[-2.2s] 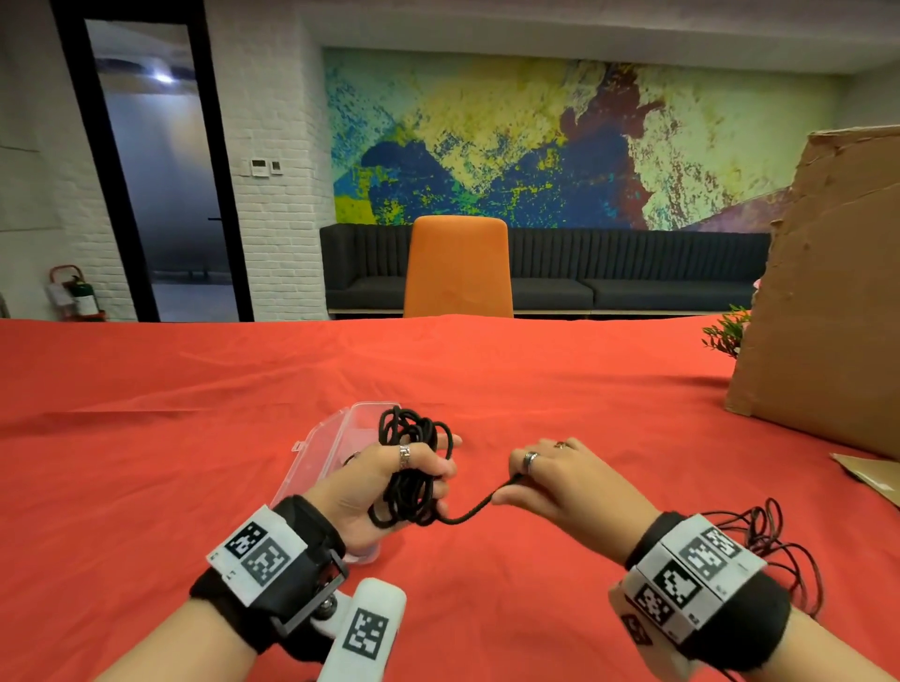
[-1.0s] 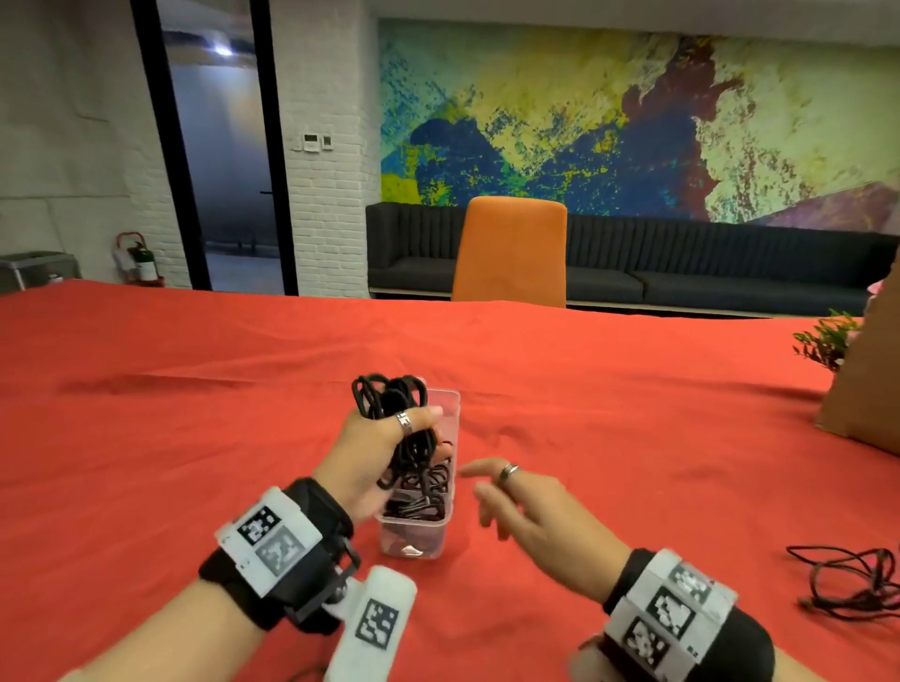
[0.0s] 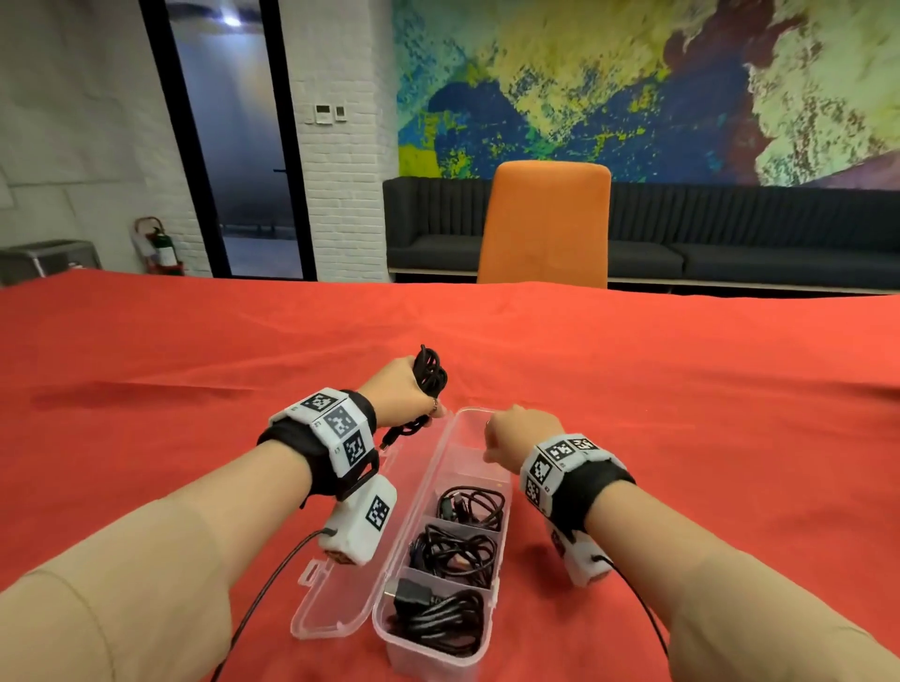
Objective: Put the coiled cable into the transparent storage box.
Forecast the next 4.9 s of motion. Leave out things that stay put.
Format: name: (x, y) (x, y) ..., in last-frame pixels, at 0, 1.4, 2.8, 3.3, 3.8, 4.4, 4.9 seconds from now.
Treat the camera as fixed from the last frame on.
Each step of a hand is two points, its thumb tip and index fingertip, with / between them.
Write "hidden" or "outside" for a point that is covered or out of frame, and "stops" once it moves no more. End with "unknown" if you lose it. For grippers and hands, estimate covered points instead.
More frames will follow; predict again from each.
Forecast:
black cable: (426, 382) (542, 573) (551, 629) (551, 630) (564, 635) stops
transparent storage box: (446, 534) outside stops
left hand: (444, 409)/(437, 394) (573, 590)/(574, 543) (570, 657)/(537, 577) (574, 672)/(537, 608) (556, 639)/(529, 609) (526, 598)/(527, 596) (527, 603)/(525, 609)
right hand: (488, 449)/(492, 441) (536, 507)/(534, 528) (538, 574)/(551, 578) (574, 584)/(546, 566) (574, 600)/(584, 622) (570, 603)/(587, 635) (571, 596)/(571, 606)

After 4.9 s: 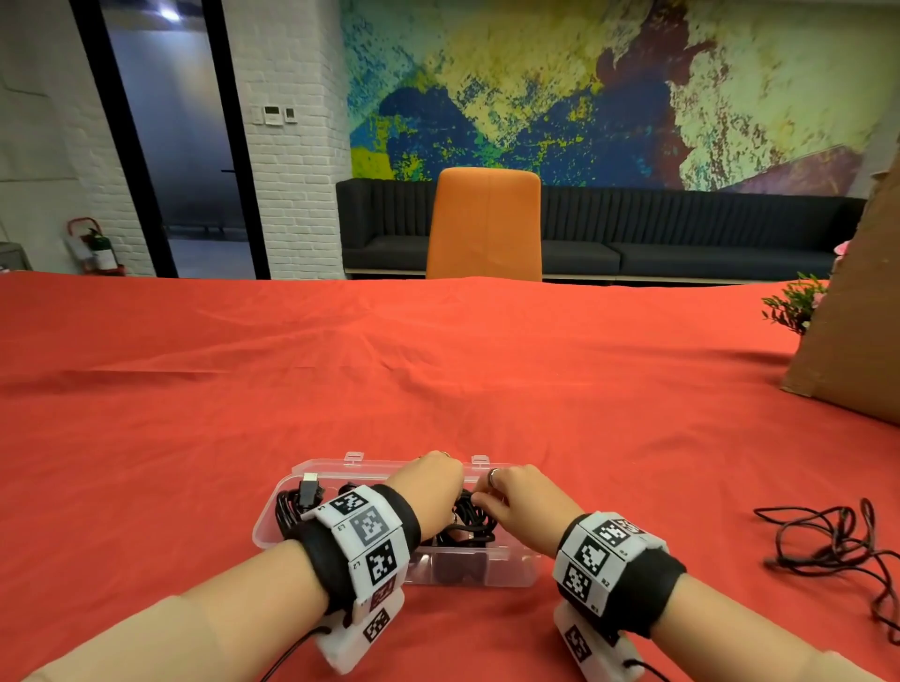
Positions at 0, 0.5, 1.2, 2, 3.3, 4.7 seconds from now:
left hand: (442, 497)/(442, 505) (458, 518)/(455, 499) (445, 511)/(448, 493) (437, 527)/(447, 513) (416, 538)/(448, 509) (445, 526)/(451, 500)
right hand: (474, 491)/(476, 501) (499, 518)/(489, 501) (482, 506)/(475, 501) (456, 522)/(504, 534) (469, 513)/(453, 513) (468, 527)/(443, 485)

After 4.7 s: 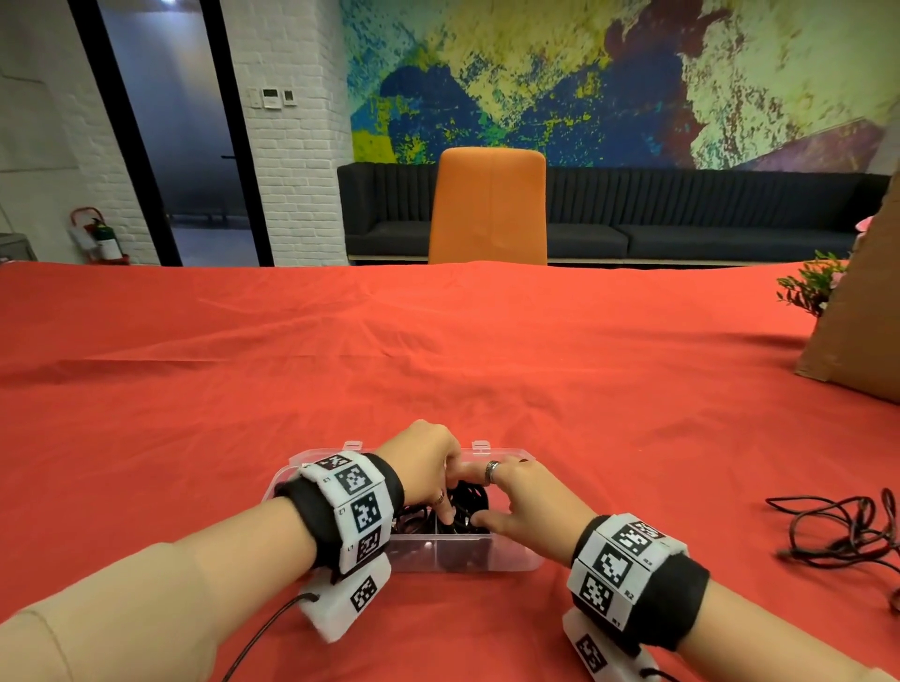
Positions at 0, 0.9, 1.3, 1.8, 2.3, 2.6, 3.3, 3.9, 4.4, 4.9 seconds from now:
black cable: (465, 509) (462, 518) (459, 519) (455, 519) (446, 515) (443, 515) (446, 523) (468, 509) stops
transparent storage box: (408, 522) (408, 522) (408, 522) (408, 522) (408, 522) (408, 522) (408, 522) (384, 526) (392, 512) (394, 509)
left hand: (444, 516)/(450, 490) (479, 547)/(449, 514) (447, 547)/(453, 491) (445, 538)/(459, 500) (429, 533)/(468, 504) (430, 532)/(464, 505) (437, 535)/(445, 539) (426, 517)/(450, 523) (443, 504)/(435, 508) (419, 474)/(442, 471)
right hand: (468, 517)/(442, 474) (470, 501)/(475, 491) (484, 496)/(466, 465) (478, 499)/(483, 496) (469, 508)/(453, 478) (471, 508)/(462, 480) (484, 498)/(465, 494) (495, 504)/(468, 504) (523, 470)/(503, 470) (639, 468)/(612, 464)

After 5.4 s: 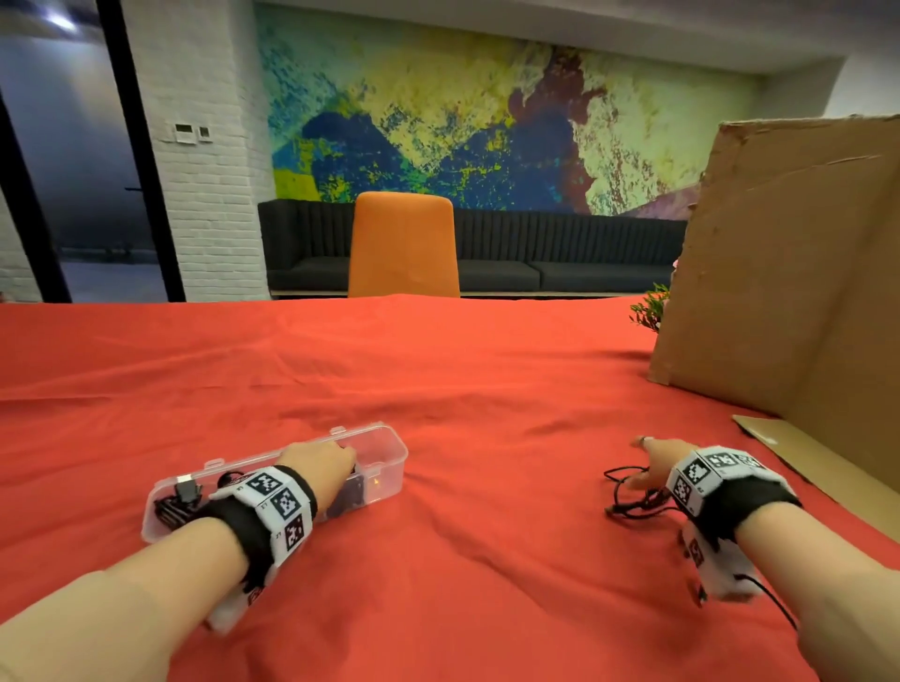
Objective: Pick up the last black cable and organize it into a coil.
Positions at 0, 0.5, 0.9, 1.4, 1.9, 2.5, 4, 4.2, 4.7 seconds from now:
transparent storage box: (281, 487) (254, 496) stops
black cable: (641, 495) (558, 449) (475, 435) (399, 491) (401, 486) (425, 468) (468, 483) (467, 494) (472, 508)
left hand: (332, 468)/(346, 455) (473, 438)/(457, 435) (378, 424)/(402, 389) (327, 372)/(344, 356) (391, 367)/(424, 350) (367, 353)/(322, 388) (409, 573)/(433, 508) (438, 482)/(410, 431) (384, 441)/(374, 466)
right hand: (624, 483)/(634, 442) (537, 390)/(539, 397) (517, 392)/(514, 394) (576, 444)/(592, 449) (411, 386)/(413, 393) (421, 355)/(446, 361) (519, 367)/(516, 394) (499, 371)/(493, 399) (531, 425)/(519, 408)

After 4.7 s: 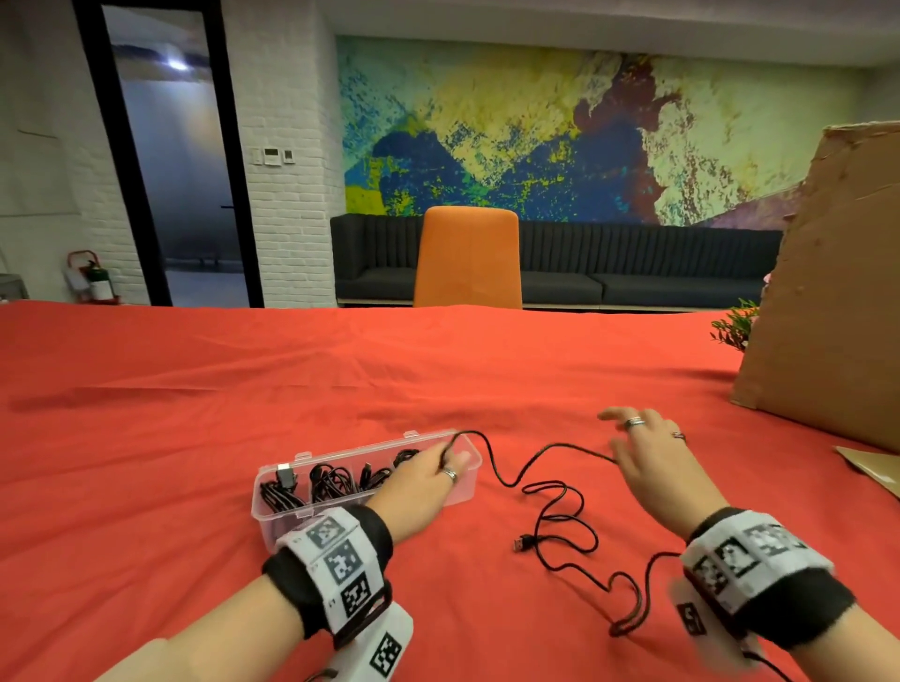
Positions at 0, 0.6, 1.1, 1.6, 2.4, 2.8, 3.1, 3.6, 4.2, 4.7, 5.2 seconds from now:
black cable: (555, 518) (534, 518) (542, 514) (529, 524) (452, 473) (511, 507) (526, 513) (456, 483) (462, 502) (453, 483) (473, 530)
left hand: (468, 446)/(458, 468) (441, 466)/(464, 468) (462, 417)/(458, 421) (490, 499)/(475, 471) (482, 400)/(467, 408) (495, 452)/(499, 445) (492, 435)/(485, 444) (487, 407)/(483, 407) (484, 518)/(476, 502) (499, 464)/(476, 457) (476, 521)/(501, 504)
right hand: (613, 441)/(599, 422) (495, 467)/(507, 470) (479, 466)/(474, 483) (510, 478)/(534, 484) (456, 515)/(491, 510) (515, 453)/(546, 482) (504, 449)/(520, 468) (449, 510)/(470, 521) (500, 492)/(531, 494) (453, 520)/(475, 516) (505, 464)/(517, 473)

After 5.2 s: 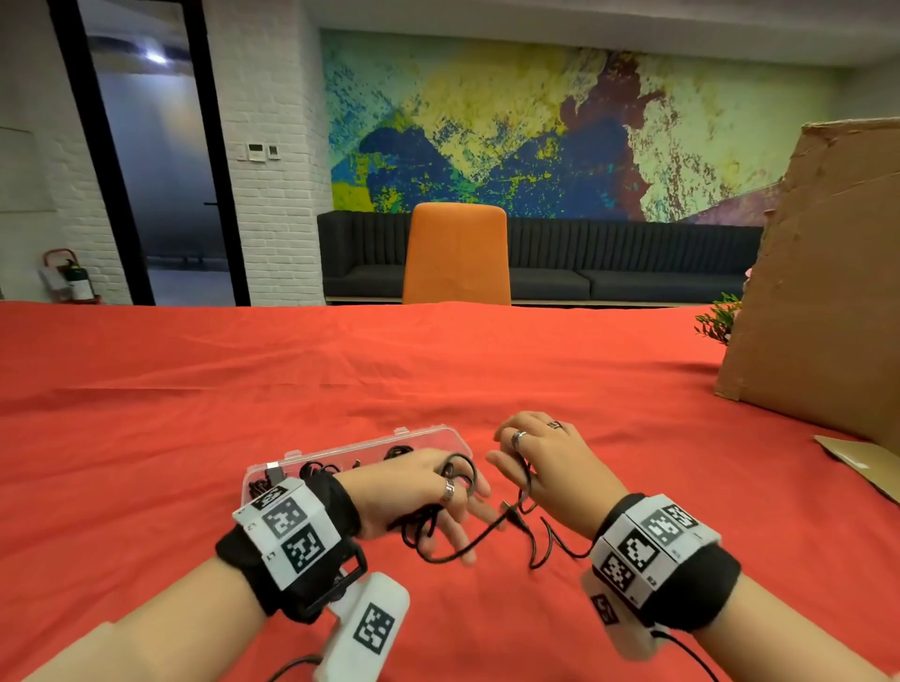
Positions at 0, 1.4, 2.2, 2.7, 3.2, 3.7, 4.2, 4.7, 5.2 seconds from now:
black cable: (464, 523) (417, 464) (413, 484) (407, 464) (413, 465) (418, 476) (411, 476) (408, 471) (414, 494)
left hand: (467, 514)/(491, 497) (433, 429)/(453, 421) (473, 446)/(440, 460) (459, 421)/(430, 428) (469, 451)/(447, 445) (474, 442)/(456, 453) (464, 462)/(442, 456) (463, 449)/(459, 428) (476, 459)/(470, 468)
right hand: (494, 457)/(507, 466) (447, 505)/(462, 516) (490, 469)/(501, 499) (470, 470)/(485, 502) (484, 477)/(501, 489) (446, 473)/(455, 481) (475, 482)/(482, 486) (447, 521)/(443, 488) (475, 460)/(491, 465)

